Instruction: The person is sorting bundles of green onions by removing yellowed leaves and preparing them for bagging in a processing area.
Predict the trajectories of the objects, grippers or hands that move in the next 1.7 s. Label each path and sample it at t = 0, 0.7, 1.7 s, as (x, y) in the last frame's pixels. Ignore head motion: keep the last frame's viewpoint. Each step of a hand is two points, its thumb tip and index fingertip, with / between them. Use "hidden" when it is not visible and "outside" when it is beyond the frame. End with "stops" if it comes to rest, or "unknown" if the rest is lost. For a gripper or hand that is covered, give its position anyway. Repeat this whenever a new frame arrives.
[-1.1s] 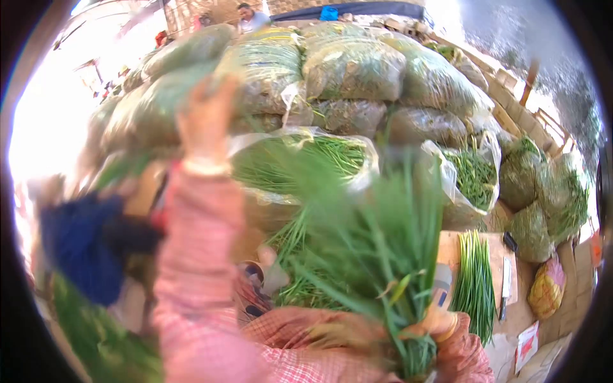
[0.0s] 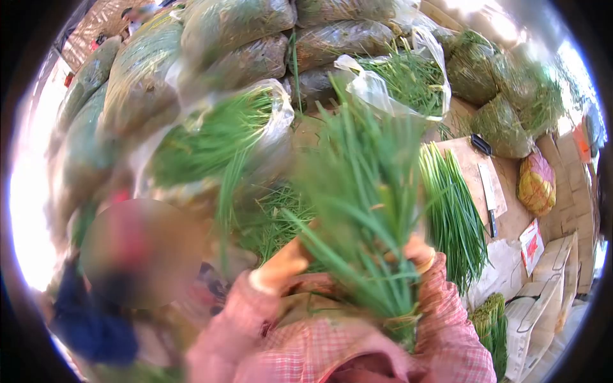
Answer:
bunch of green onions: (366, 215) (204, 251) (199, 253)
left hand: (306, 267)/(321, 225) (160, 211)/(183, 222) (185, 240)/(215, 247)
right hand: (385, 258)/(375, 220) (272, 297)/(246, 269) (312, 214)/(314, 177)

